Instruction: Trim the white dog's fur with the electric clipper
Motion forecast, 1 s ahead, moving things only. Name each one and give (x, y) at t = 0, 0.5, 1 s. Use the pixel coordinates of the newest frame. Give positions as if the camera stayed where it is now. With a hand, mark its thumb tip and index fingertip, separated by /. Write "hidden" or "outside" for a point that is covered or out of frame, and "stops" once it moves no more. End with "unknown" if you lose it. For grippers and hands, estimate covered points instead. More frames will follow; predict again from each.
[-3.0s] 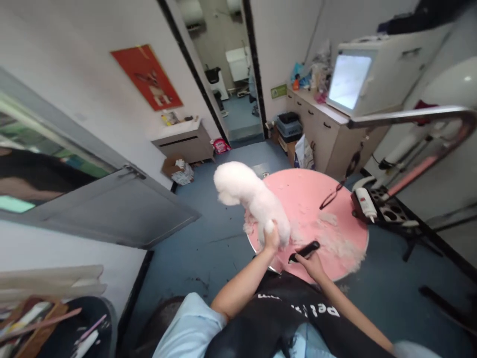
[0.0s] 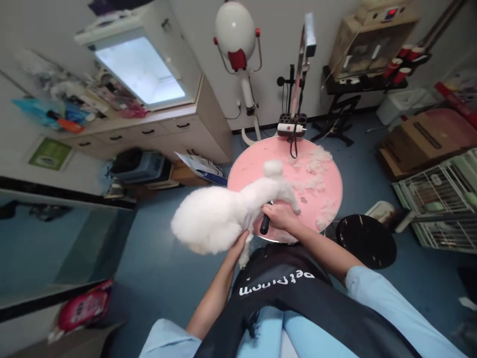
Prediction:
black electric clipper: (266, 221) (275, 215) (278, 215)
left hand: (246, 228)/(244, 221) (236, 234)/(234, 227) (235, 235)/(233, 236)
right hand: (269, 217)/(264, 217) (279, 212)/(273, 210) (282, 216)/(278, 211)

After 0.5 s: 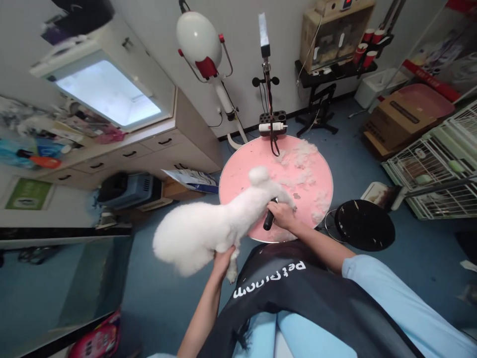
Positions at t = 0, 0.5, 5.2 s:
black electric clipper: (270, 217) (273, 217) (273, 234)
left hand: (234, 243)/(231, 236) (233, 245)/(231, 246) unknown
right hand: (273, 213)/(267, 213) (277, 217)/(273, 213) (260, 235)/(267, 230)

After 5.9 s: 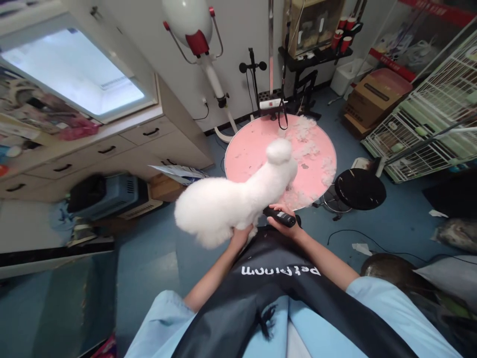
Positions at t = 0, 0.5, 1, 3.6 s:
white fluffy dog: (240, 202) (238, 201) (239, 196) (267, 169)
black electric clipper: (281, 217) (266, 231) (263, 233) (316, 215)
left hand: (253, 221)/(249, 212) (251, 222)/(249, 212) (250, 220)/(249, 212) (279, 181)/(280, 196)
right hand: (271, 219)/(274, 212) (261, 229)/(258, 226) (261, 220)/(261, 222) (306, 217)/(308, 213)

